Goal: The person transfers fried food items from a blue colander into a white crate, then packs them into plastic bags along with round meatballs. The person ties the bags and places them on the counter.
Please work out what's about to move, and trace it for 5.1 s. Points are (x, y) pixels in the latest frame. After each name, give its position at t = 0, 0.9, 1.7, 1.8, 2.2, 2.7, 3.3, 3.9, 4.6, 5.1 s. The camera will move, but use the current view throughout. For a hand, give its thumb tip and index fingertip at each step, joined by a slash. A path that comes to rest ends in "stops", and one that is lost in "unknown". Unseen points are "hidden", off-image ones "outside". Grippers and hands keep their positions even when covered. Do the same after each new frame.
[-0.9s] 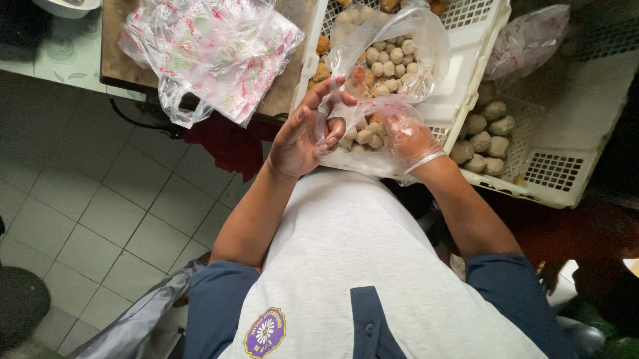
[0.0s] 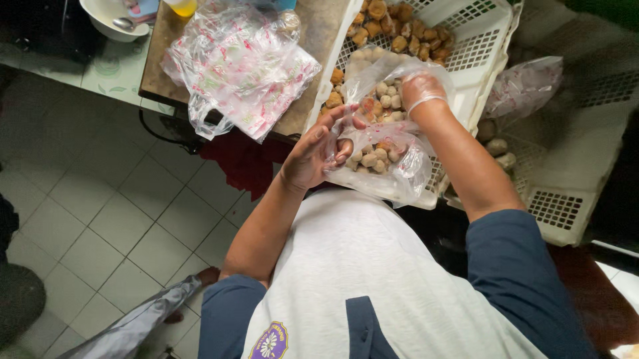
right hand: (412, 92)/(411, 88) (363, 175)/(356, 167) (416, 116)/(416, 114) (417, 116)/(417, 114) (421, 117)/(420, 110) (369, 180)/(355, 170) (389, 111)/(387, 106) (383, 163)/(382, 152) (394, 114)/(394, 111) (370, 174)/(368, 169)

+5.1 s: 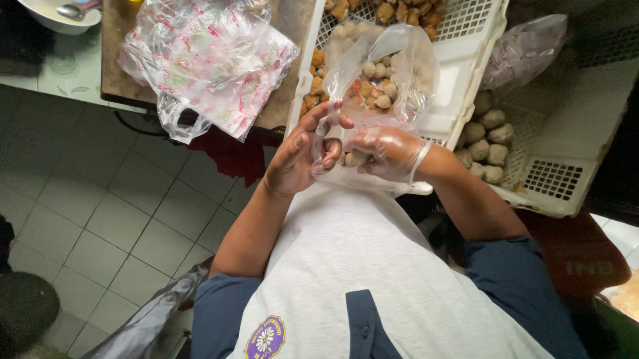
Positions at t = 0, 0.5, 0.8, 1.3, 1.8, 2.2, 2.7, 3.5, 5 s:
left hand: (300, 135)/(339, 102) (299, 133)/(336, 99) (300, 133)/(337, 98) (300, 135)/(337, 101) (302, 131)/(337, 97) (302, 132)/(337, 98) (295, 131)/(333, 97) (296, 131)/(334, 98) (298, 120)/(335, 88)
right hand: (361, 162)/(359, 157) (375, 76)/(371, 74) (379, 78)/(376, 70) (374, 118)/(367, 117) (382, 81)/(382, 76) (381, 118)/(383, 109) (372, 72)/(367, 66) (376, 125)/(376, 115) (370, 64)/(369, 53)

